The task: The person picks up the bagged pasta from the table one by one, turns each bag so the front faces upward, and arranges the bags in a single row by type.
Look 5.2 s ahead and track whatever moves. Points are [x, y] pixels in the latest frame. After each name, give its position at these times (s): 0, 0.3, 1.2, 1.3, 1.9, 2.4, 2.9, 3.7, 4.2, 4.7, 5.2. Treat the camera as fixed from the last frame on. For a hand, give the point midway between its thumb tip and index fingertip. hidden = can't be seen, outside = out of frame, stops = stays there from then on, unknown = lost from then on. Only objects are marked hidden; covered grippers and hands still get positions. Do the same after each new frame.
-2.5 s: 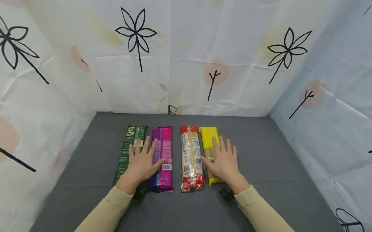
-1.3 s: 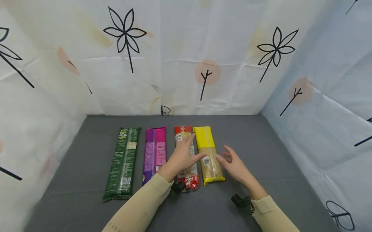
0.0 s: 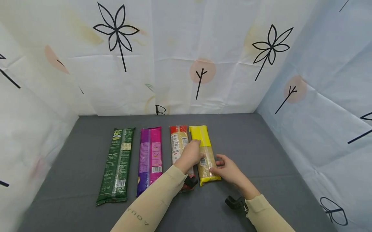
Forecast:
yellow pasta bag: [205, 154] [205, 154] [208, 155] [208, 156] [210, 151] [207, 143] [204, 143] [200, 146] [201, 148] [205, 149] [224, 142]
left hand: [202, 148] [203, 149] [203, 148] [203, 148] [205, 144] [202, 138] [200, 138] [195, 138] [196, 139] [203, 144] [223, 157]
right hand: [212, 162] [212, 162] [211, 162] [211, 162] [213, 157] [213, 154] [209, 158] [211, 156] [212, 157] [214, 157] [232, 150]

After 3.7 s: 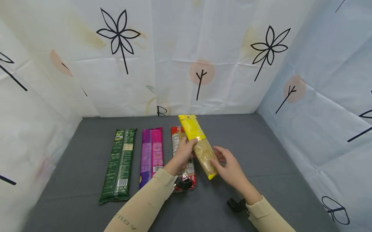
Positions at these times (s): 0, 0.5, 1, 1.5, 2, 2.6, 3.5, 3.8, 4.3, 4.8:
yellow pasta bag: [200, 145] [201, 148] [206, 148] [224, 142] [224, 137] stops
left hand: [195, 138] [197, 138] [203, 143] [223, 156] [225, 155] [221, 153] [182, 140] [177, 141] [177, 143] [179, 145]
right hand: [211, 155] [213, 156] [215, 157] [232, 149] [232, 143] [232, 140] [202, 143] [196, 148] [191, 154] [189, 158]

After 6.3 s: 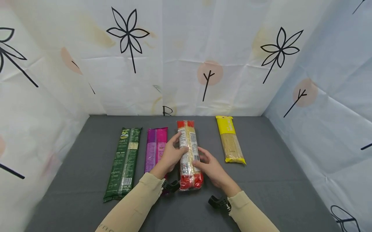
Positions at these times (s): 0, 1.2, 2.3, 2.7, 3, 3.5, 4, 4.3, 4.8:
red pasta bag: [189, 154] [194, 145] [189, 142] [187, 143] [186, 146] [185, 149] [186, 152] [187, 153] [192, 148]
left hand: [184, 140] [186, 137] [184, 137] [182, 137] [178, 137] [175, 134] [178, 137] [180, 138] [184, 140]
right hand: [194, 155] [198, 148] [192, 153] [192, 157] [193, 155] [195, 156] [193, 161] [194, 161] [199, 156]

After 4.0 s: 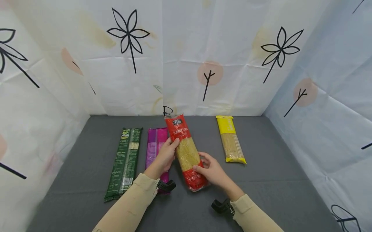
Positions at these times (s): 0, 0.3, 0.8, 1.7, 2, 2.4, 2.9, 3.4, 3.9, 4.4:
red pasta bag: [187, 152] [188, 153] [193, 148] [209, 139] stops
left hand: [178, 137] [180, 138] [185, 140] [205, 154] [205, 156] [206, 156] [201, 155] [178, 145] [163, 143] [155, 145]
right hand: [193, 161] [195, 161] [199, 156] [213, 143] [213, 144] [214, 145] [214, 143] [201, 141] [189, 145] [177, 152]

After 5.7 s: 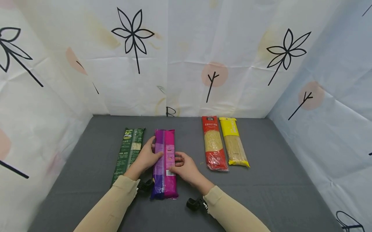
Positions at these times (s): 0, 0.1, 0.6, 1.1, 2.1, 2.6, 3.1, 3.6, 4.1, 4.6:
purple and pink pasta bag: [164, 162] [164, 162] [168, 154] [178, 152] [181, 143] [180, 139] [176, 140] [174, 142] [173, 143] [172, 148]
left hand: [157, 144] [157, 144] [160, 136] [169, 135] [172, 136] [171, 130] [168, 130] [167, 133] [164, 133] [161, 132]
right hand: [171, 161] [171, 161] [173, 158] [183, 156] [187, 148] [186, 147] [179, 152] [177, 155] [176, 158] [179, 159]

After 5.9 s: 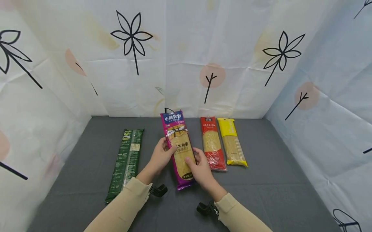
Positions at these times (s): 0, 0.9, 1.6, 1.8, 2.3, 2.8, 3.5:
purple and pink pasta bag: [180, 149] [188, 143] stops
left hand: [173, 141] [181, 152] [182, 154] [181, 154] [181, 154] [177, 156] [139, 143]
right hand: [188, 153] [192, 147] [191, 151] [191, 151] [191, 150] [190, 147] [164, 152]

